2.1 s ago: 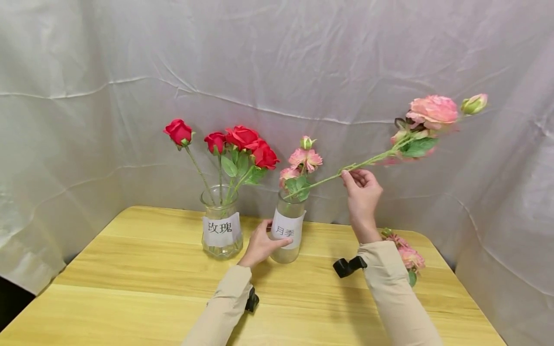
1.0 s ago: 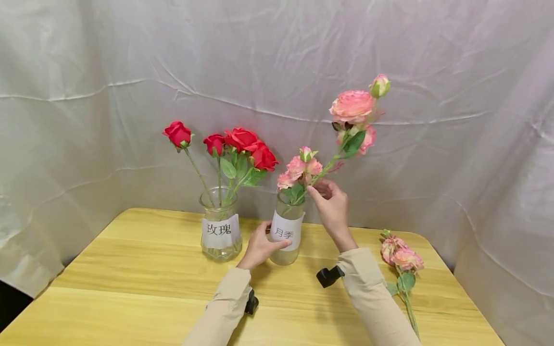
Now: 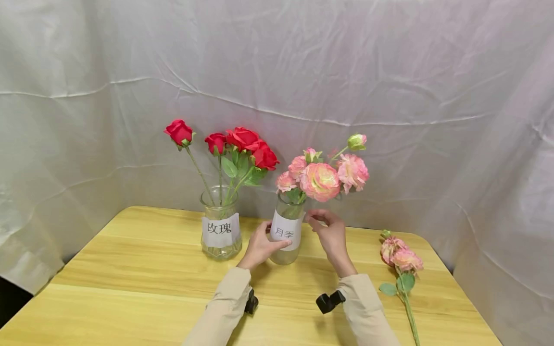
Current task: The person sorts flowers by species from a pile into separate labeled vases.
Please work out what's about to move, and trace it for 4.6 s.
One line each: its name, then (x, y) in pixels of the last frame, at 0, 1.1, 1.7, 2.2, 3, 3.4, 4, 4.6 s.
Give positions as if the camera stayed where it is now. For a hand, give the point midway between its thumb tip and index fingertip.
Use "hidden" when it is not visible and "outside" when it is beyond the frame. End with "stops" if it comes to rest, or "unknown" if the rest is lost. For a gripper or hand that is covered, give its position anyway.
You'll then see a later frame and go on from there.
pink rose stem with bud: (403, 268) (403, 268) (403, 268) (403, 268) (403, 268) (398, 268) (407, 262) (417, 254)
right hand: (310, 216) (362, 241) (400, 259) (408, 271) (410, 289) (404, 299) unknown

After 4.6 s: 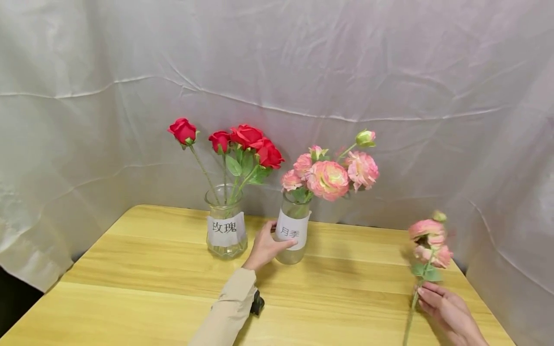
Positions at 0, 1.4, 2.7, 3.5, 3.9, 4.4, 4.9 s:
pink rose stem with bud: (429, 258) (446, 194) (393, 138) (381, 144) (381, 148) (378, 158) (374, 164)
right hand: (417, 287) (381, 224) (340, 166) (342, 166) (343, 170) (338, 180) (331, 186)

